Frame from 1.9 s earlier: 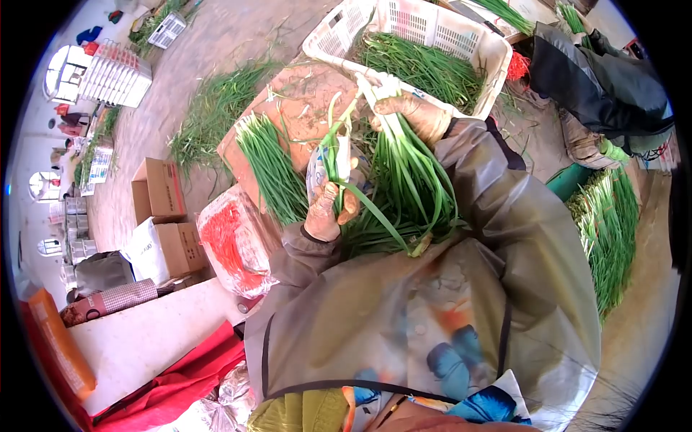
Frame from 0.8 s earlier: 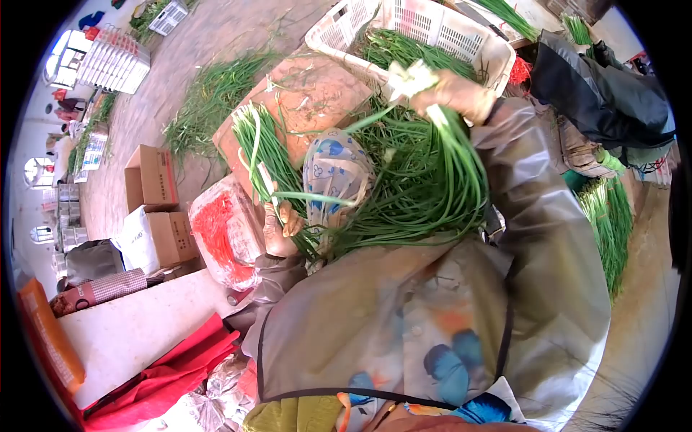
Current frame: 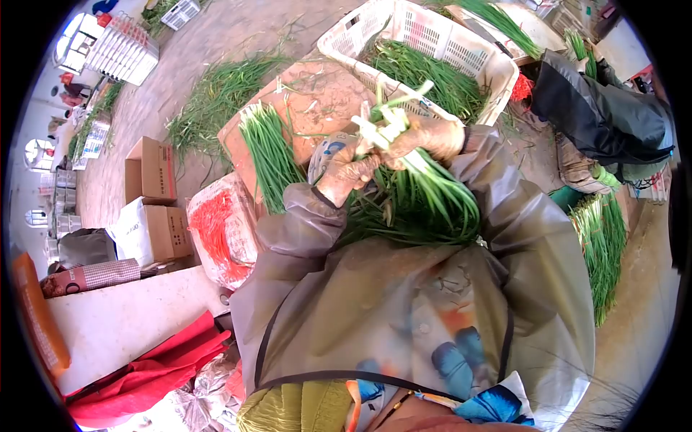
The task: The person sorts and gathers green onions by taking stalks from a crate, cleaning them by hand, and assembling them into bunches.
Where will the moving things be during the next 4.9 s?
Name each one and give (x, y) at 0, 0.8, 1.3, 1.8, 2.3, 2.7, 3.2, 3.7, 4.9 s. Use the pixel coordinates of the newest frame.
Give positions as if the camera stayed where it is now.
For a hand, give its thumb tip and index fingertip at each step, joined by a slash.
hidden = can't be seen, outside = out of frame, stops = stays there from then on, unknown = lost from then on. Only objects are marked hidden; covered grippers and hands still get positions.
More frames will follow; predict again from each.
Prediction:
bunch of cleaned green onions: (424, 175) (434, 148) (487, 123) (448, 158) (408, 171) (494, 115) (505, 111) (417, 140) (442, 113)
few loose green onion stalks: (362, 146) (346, 169) (303, 189) (304, 177) (341, 188) (287, 189) (283, 187) (353, 158) (392, 144)
left hand: (376, 161)/(377, 147) (352, 189)/(357, 188) (313, 206)/(321, 206) (316, 196)/(324, 195) (356, 218)/(357, 211) (300, 212)/(309, 211) (297, 203)/(302, 202) (366, 182)/(365, 185) (406, 162)/(402, 170)
right hand: (392, 154)/(369, 147) (419, 94)/(399, 84) (522, 49)/(513, 44) (439, 122)/(421, 113) (380, 128)/(363, 128) (546, 54)/(534, 45) (545, 49)/(535, 43) (408, 94)/(390, 94) (442, 76)/(416, 70)

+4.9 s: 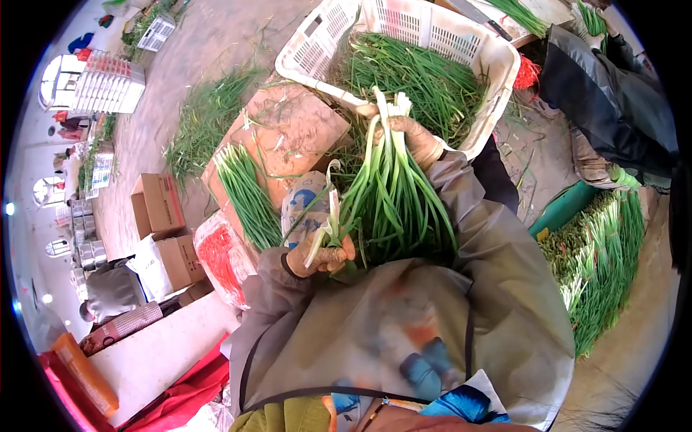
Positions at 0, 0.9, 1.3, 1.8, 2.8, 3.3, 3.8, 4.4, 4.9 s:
bunch of cleaned green onions: (396, 175) (518, 169) (522, 192) (533, 265) (283, 281) (212, 293) (161, 261) (165, 289) (253, 191)
few loose green onion stalks: (334, 229) (240, 213) (243, 214) hidden hidden hidden hidden hidden hidden
neat bundle of trimmed green onions: (248, 197) (248, 197) (248, 197) (248, 197) (248, 197) (248, 197) (248, 197) (248, 197) (234, 185)
left hand: (346, 255)/(349, 252) (222, 215)/(230, 211) (229, 213)/(239, 201) (318, 263)/(327, 236) (234, 258)/(279, 225) (170, 265)/(167, 231) (202, 273)/(196, 263) (144, 286)/(146, 261) (228, 174)/(210, 172)
right hand: (392, 123)/(362, 114) (599, 123)/(583, 98) (627, 159)/(608, 116) unknown

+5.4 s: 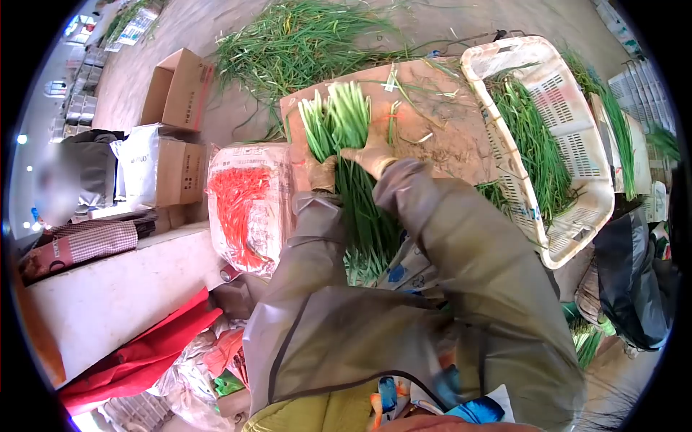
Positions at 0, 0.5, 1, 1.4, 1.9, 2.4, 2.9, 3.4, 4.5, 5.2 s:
few loose green onion stalks: hidden hidden hidden hidden hidden hidden hidden hidden (568, 163) (537, 135)
neat bundle of trimmed green onions: (324, 146) (344, 154) (349, 164) (361, 158) (362, 152) stops
handful of untrimmed green onions: hidden hidden hidden hidden hidden hidden hidden (537, 178) (557, 168) (544, 159)
left hand: (333, 157)/(310, 141) (367, 152)/(317, 135) (370, 151)/(319, 134) (374, 151)/(328, 130) (397, 148)/(366, 116) (378, 147)/(340, 126) (371, 147)/(334, 127) (366, 149)/(328, 128) (569, 176)/(567, 170) (538, 140)/(538, 142)
right hand: (347, 150)/(368, 127) (364, 167)/(373, 150) (405, 138)/(405, 138) (454, 152)/(453, 143) (540, 212)/(544, 209) (548, 201)/(552, 198) (547, 211)/(553, 213) (545, 213)/(544, 213) (564, 177)/(564, 176) (547, 202)/(550, 199)

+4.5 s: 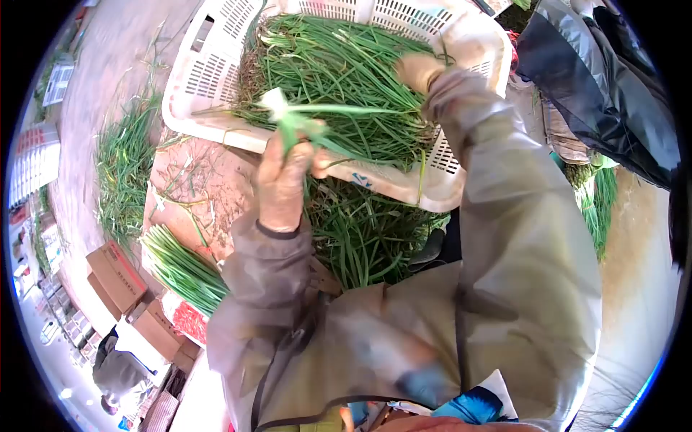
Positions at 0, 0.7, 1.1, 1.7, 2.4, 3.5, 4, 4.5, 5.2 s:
few loose green onion stalks: (294, 124) (234, 139) (239, 142) (229, 171) (226, 200) hidden hidden hidden hidden
handful of untrimmed green onions: (373, 70) (361, 68) (407, 98) (391, 89) (396, 102) (403, 120) (299, 233) (300, 379) outside
left hand: (306, 145)/(311, 125) (232, 154)/(254, 133) (251, 168)/(259, 129) (244, 185)/(251, 152) (250, 219)/(267, 182) (418, 122)/(396, 86) (76, 288)/(85, 196) (229, 414)/(265, 388) outside/(302, 409)
right hand: (392, 71)/(395, 68) (407, 111)/(409, 101) (468, 112)/(469, 97) (459, 106)/(449, 73) (484, 94)/(473, 75) (434, 190)/(423, 157) (430, 202)/(425, 189) (359, 369)/(344, 329) outside/(322, 429)

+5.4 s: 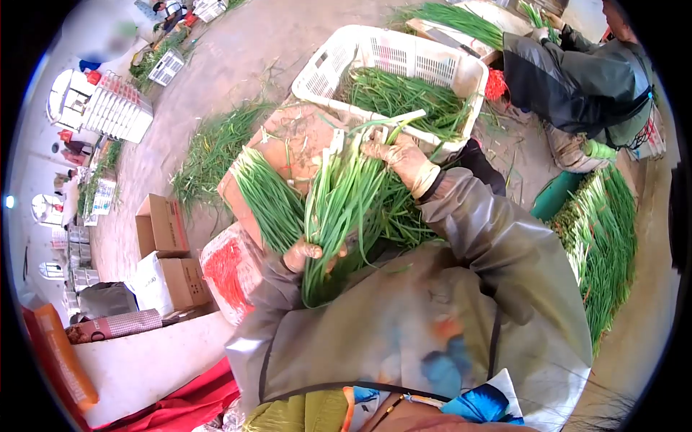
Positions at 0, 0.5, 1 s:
handful of untrimmed green onions: (341, 200) (356, 228) (310, 228)
left hand: (318, 254)/(341, 245) (341, 278)/(361, 257) (309, 280)/(329, 262)
right hand: (366, 144)/(363, 139) (434, 96)/(433, 103) (440, 159)/(436, 150)

